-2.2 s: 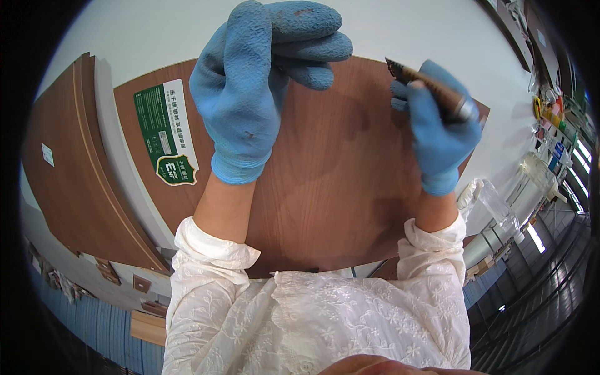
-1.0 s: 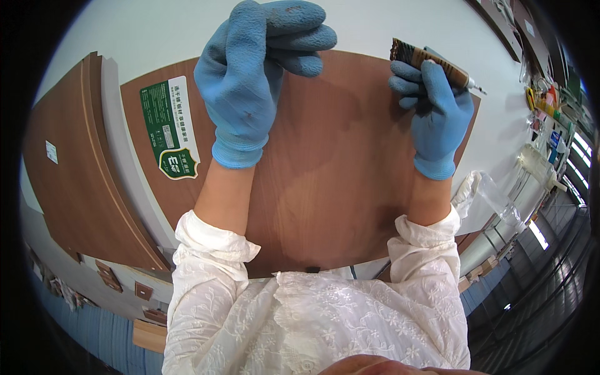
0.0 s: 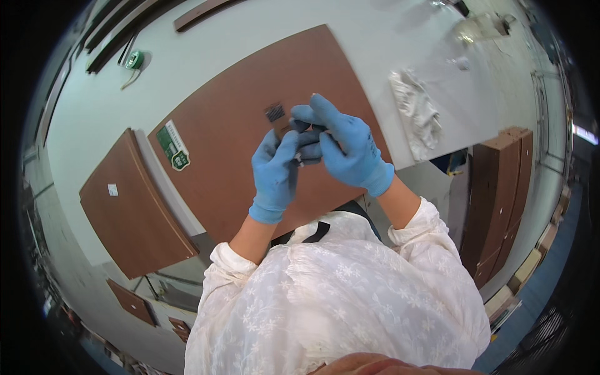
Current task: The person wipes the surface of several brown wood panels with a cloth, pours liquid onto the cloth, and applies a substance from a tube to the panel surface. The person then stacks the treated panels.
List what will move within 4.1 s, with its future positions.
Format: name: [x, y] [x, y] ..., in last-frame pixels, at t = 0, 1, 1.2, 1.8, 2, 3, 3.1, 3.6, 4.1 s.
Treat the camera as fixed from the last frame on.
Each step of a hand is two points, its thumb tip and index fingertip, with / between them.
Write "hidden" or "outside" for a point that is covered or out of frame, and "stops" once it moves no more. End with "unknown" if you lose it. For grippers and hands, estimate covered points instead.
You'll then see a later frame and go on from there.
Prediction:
brown squeeze tube: [283, 129] [246, 91] [249, 95] [250, 92] [244, 87] [334, 264] [346, 271] [363, 261] [361, 270]
beige rag: hidden outside outside outside outside [353, 262] [363, 263] [388, 249] [372, 265]
left hand: [293, 133]/[304, 123] [252, 90]/[244, 84] [254, 93]/[245, 86] [256, 92]/[245, 84] [254, 83]/[250, 79] [337, 272]/[339, 260] [348, 279]/[354, 267] [360, 270]/[364, 257] [362, 278]/[363, 267]
right hand: [324, 132]/[315, 103] [305, 2]/outside outside outside outside [359, 261]/[356, 253] [370, 262]/[364, 254] [404, 253]/[391, 242] [379, 256]/[378, 253]

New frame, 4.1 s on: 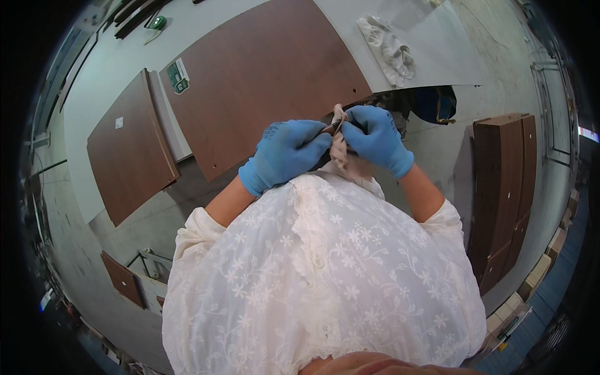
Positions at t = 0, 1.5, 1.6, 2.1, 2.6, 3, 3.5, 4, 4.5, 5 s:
brown squeeze tube: [323, 133] [330, 151] [333, 153] [299, 125] [297, 131] [284, 139] [281, 156] [262, 150] [294, 151] [306, 157]
beige rag: [339, 141] [344, 143] [347, 147] [364, 132] [352, 121] [315, 148] [297, 175] [329, 148] [301, 166] [309, 171]
left hand: [324, 139]/[327, 135] [332, 159]/[333, 160] [334, 162]/[334, 161] [296, 127]/[308, 134] [285, 141]/[294, 113] [267, 144]/[282, 117] [262, 157]/[282, 136] [240, 155]/[258, 128] [268, 156]/[287, 131] [278, 166]/[301, 143]
right hand: [344, 122]/[344, 125] [344, 152]/[350, 148] [348, 155]/[354, 151] [381, 130]/[382, 128] [371, 121]/[364, 112] [330, 133]/[318, 128] [293, 147]/[297, 156] [331, 138]/[334, 141] [315, 145]/[306, 149] [313, 165]/[316, 161]

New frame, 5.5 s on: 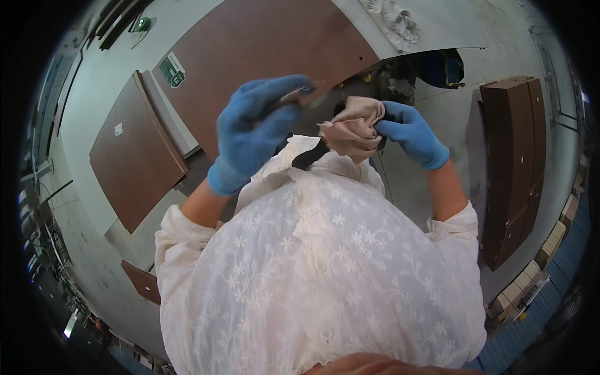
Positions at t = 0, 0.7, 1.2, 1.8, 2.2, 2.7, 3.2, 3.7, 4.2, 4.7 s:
brown squeeze tube: [298, 97] [332, 98] [323, 98] [297, 92] [293, 85] [289, 52] [291, 26] outside stops
beige rag: [353, 127] [341, 123] [363, 126] [408, 148] [360, 65] outside hidden hidden hidden hidden
brown wood panel with green label: [261, 59] [261, 59] [261, 59] [261, 59] [261, 59] [261, 59] [261, 59] [261, 59] [261, 63] [240, 61]
left hand: [293, 112]/[295, 81] [325, 107]/[342, 100] [314, 104]/[333, 98] [284, 100]/[307, 91] [284, 85]/[305, 79] [283, 60]/[299, 56] [288, 26]/[300, 23] [227, 113]/[226, 114] [208, 150]/[220, 155] [178, 154]/[188, 149]
right hand: [380, 125]/[365, 114] [358, 120]/[362, 95] [414, 125]/[404, 113] [419, 133]/[422, 131] [383, 74]/[378, 72] outside [282, 14]/[285, 24] outside [345, 52]/[354, 34] [353, 43]/[339, 27]

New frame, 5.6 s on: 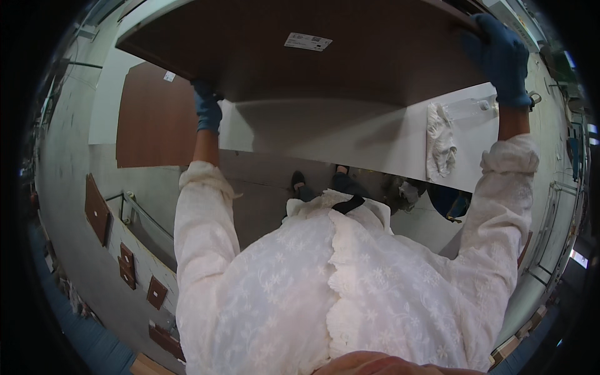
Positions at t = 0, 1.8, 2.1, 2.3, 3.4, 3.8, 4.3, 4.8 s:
white cloth: [441, 141] [439, 132] [354, 110] [287, 107] [297, 99] [365, 99] [335, 163] [367, 113]
brown wood panel with green label: [314, 45] [331, 118] [326, 116] [327, 116] [329, 120] stops
left hand: [194, 76]/[205, 71] [251, 166]/[257, 185] [235, 163]/[250, 168] [238, 166]/[244, 163] [231, 163]/[245, 162] [228, 164]/[241, 164] stops
right hand: [463, 29]/[474, 17] [443, 134]/[446, 133] [366, 137]/[364, 124] [292, 127]/[285, 110] [299, 116]/[292, 101] [367, 110]/[362, 96] [346, 174]/[338, 159] [345, 147]/[347, 127]

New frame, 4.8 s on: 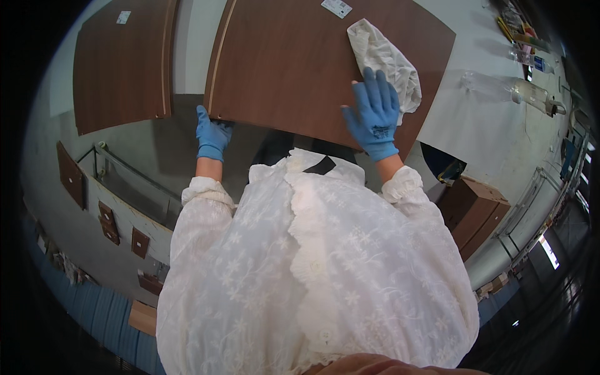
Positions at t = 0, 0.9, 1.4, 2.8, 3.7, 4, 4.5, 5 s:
white cloth: [386, 67] [415, 33] [354, 114] [453, 110] [453, 110] [453, 110] [453, 110] hidden
brown wood panel with green label: [326, 60] [316, 55] [315, 52] [320, 60] [451, 218] [438, 244] [435, 257] [427, 276]
left hand: [198, 106]/[213, 104] [189, 108]/[204, 108] [186, 105]/[200, 103] [181, 78]/[194, 91] [350, 143]/[356, 103] [442, 205]/[440, 183] [468, 222]/[463, 212] [460, 255]/[459, 247]
right hand: [350, 101]/[357, 79] outside [328, 131]/[330, 103] [423, 138]/[403, 145] [416, 274]/[419, 256] [398, 280]/[394, 265] [394, 285]/[390, 277] [392, 293]/[390, 286]

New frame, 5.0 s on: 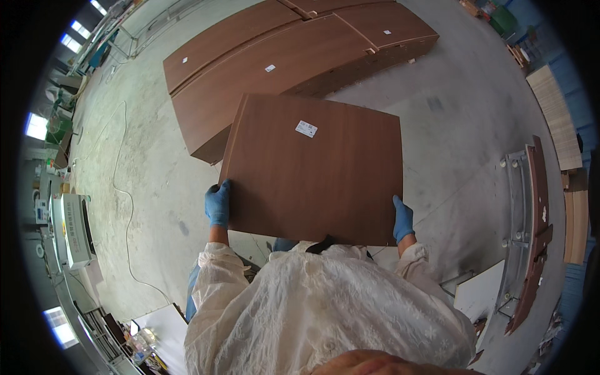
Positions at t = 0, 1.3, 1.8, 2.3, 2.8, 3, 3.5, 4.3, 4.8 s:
brown wood panel with green label: [314, 169] [334, 54] [331, 53] [326, 54] [331, 53] [334, 50] [335, 45] stops
left hand: [226, 181]/[226, 189] [278, 37]/[274, 42] [282, 36]/[279, 40] [293, 42]/[286, 36] [305, 52]/[292, 44] [309, 48]/[295, 40] unknown
right hand: [396, 195]/[390, 198] [374, 81]/[368, 88] [359, 75]/[354, 81] [342, 81]/[343, 90] [357, 67]/[364, 73] [358, 63]/[364, 68] [357, 58]/[363, 63] [357, 53]/[362, 58] [342, 60]/[350, 67]

